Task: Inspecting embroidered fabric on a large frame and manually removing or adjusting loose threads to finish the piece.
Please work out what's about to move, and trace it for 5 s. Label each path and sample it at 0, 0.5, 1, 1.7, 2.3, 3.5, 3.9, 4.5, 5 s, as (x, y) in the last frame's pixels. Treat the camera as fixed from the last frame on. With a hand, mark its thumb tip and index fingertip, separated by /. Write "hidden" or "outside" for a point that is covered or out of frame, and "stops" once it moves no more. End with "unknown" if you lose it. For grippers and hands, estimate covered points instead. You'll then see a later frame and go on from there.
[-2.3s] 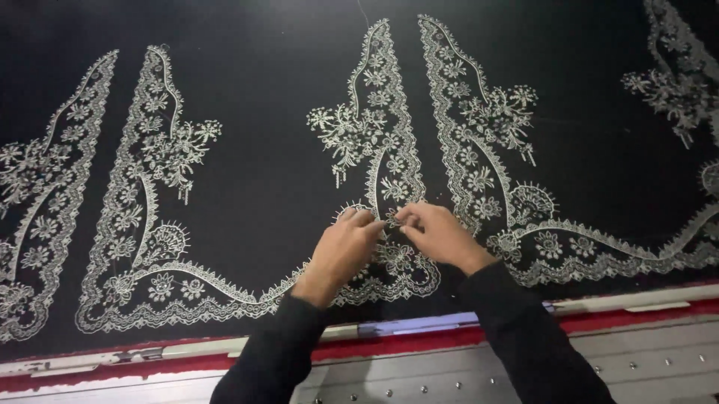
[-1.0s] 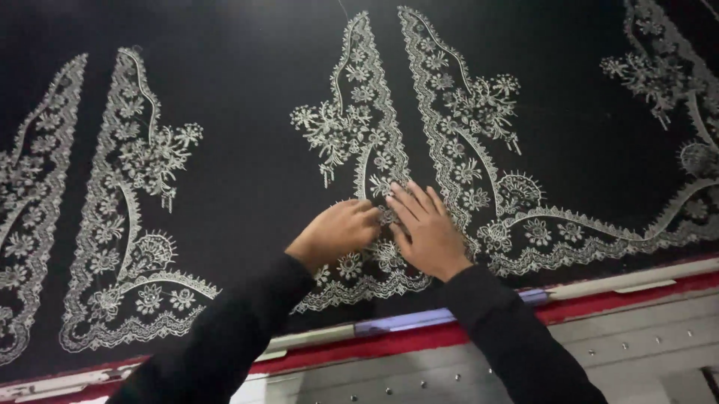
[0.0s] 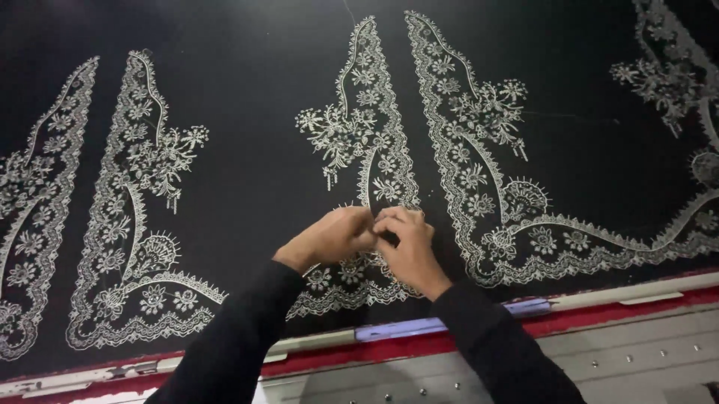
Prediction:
left hand: (375, 237)/(368, 232) (364, 222)/(360, 223) (351, 267)/(381, 249) (325, 237)/(334, 222) (363, 263)/(371, 258) (293, 205)/(296, 199) (247, 174)/(253, 177) (228, 106)/(228, 108) (227, 109)/(233, 110)
right hand: (374, 240)/(378, 237) (371, 232)/(368, 233) (389, 209)/(387, 215) (389, 204)/(387, 195) (393, 203)/(387, 208) (288, 193)/(297, 173) (249, 172)/(259, 165) (271, 186)/(276, 171) (268, 177)/(277, 165)

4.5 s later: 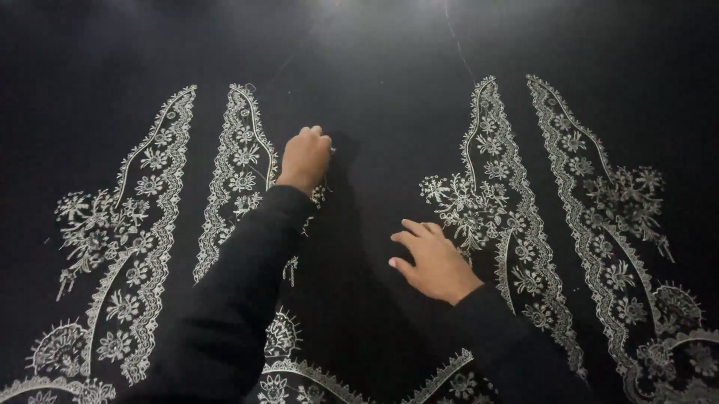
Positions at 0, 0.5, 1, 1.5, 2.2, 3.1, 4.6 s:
left hand: (322, 148)/(321, 151) (336, 160)/(337, 159) (271, 231)/(287, 241) (303, 220)/(285, 212) (291, 204)/(288, 211) (285, 211)/(298, 210) (271, 334)/(278, 333)
right hand: (396, 260)/(394, 239) (390, 248)/(393, 231) (396, 199)/(390, 181) (373, 229)/(370, 206) (373, 231)/(371, 205) (368, 237)/(370, 203) (346, 379)/(321, 359)

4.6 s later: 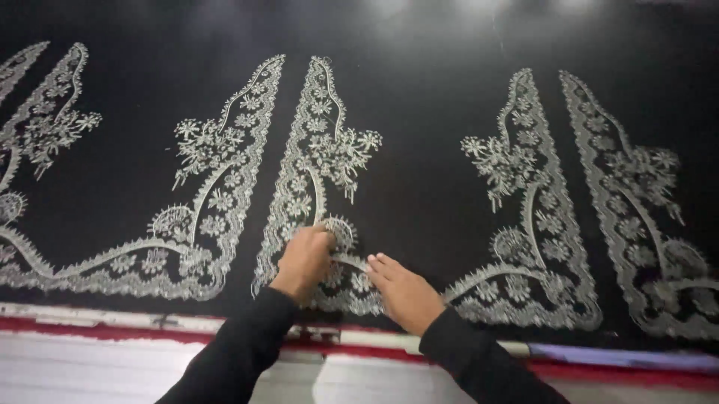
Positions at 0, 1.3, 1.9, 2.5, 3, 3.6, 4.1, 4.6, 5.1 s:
loose white thread strand: hidden hidden hidden hidden hidden hidden (337, 225) (312, 284) outside
left hand: (325, 249)/(331, 249) outside outside outside/(291, 392) outside/(291, 367) outside/(252, 355) (232, 376)/(238, 336) (252, 372)/(259, 336) (263, 381)/(273, 348)
right hand: (386, 290)/(367, 270) outside outside/(396, 392) (373, 334)/(373, 326) outside (330, 283)/(330, 256) (330, 233)/(337, 218) (311, 291)/(311, 290) outside

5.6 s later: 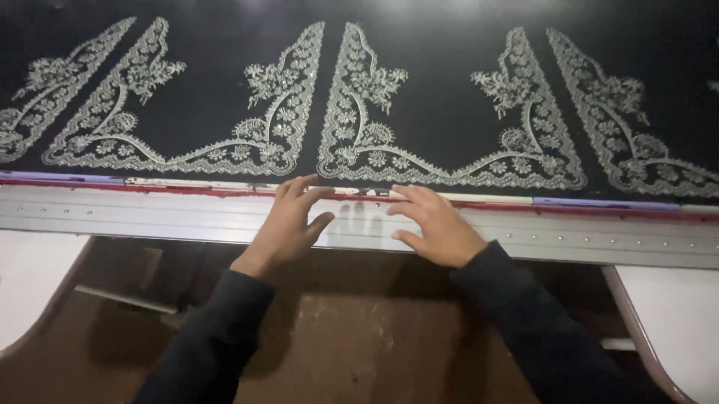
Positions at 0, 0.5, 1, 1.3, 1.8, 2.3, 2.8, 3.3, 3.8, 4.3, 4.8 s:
left hand: (331, 216)/(335, 192) (322, 204)/(328, 183) (371, 187)/(376, 180) (383, 173)/(384, 170) (389, 169)/(384, 175) (398, 173)/(389, 178) (355, 156)/(352, 159) (378, 161)/(375, 164) (367, 150)/(361, 157) (351, 136)/(344, 144) (340, 154)/(341, 155)
right hand: (395, 235)/(389, 215) (397, 219)/(394, 207) (402, 189)/(403, 172) (396, 192)/(400, 153) (396, 194)/(402, 157) (396, 193)/(404, 158) (386, 187)/(396, 151) (381, 186)/(393, 151) (371, 176)/(378, 146) (373, 159)/(372, 158) (374, 154)/(374, 158)

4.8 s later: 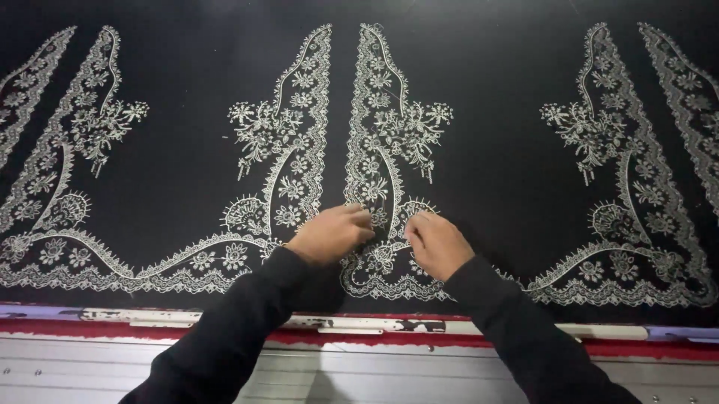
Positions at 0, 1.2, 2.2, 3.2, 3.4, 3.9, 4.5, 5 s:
left hand: (366, 240)/(367, 239) (359, 214)/(361, 210) (386, 230)/(387, 226) (380, 217)/(368, 218) (389, 233)/(382, 233) (381, 235)/(382, 233) (385, 238)/(384, 236) (374, 238)/(381, 232)
right hand: (410, 234)/(409, 236) (420, 242)/(416, 226) (453, 225)/(447, 221) (421, 234)/(422, 236) (416, 234)/(420, 232) (421, 239)/(417, 227) (416, 225)/(414, 224) (402, 236)/(398, 238)

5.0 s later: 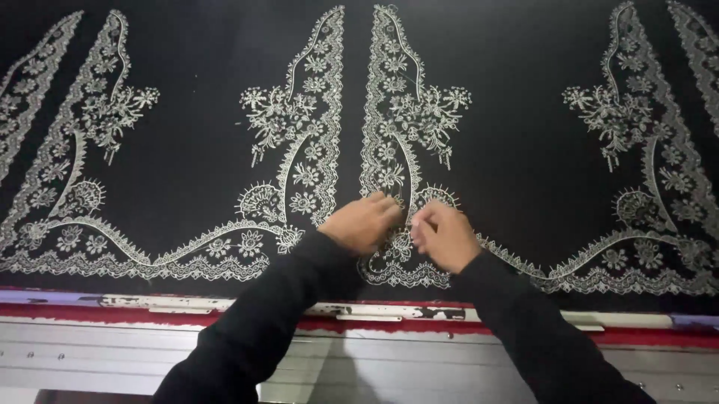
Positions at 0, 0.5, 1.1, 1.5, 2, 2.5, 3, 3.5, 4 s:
left hand: (389, 226)/(396, 220) (374, 206)/(375, 201) (377, 192)/(390, 186) (367, 207)/(370, 178) (369, 213)/(369, 187) (368, 216)/(368, 185) (367, 220)/(367, 188) (366, 227)/(366, 195) (362, 228)/(364, 195)
right hand: (418, 224)/(414, 226) (409, 228)/(403, 219) (409, 202)/(412, 202) (402, 217)/(393, 202) (398, 207)/(399, 208) (398, 206)/(397, 208) (391, 191)/(377, 190) (389, 189)/(389, 192) (391, 194)/(390, 192)

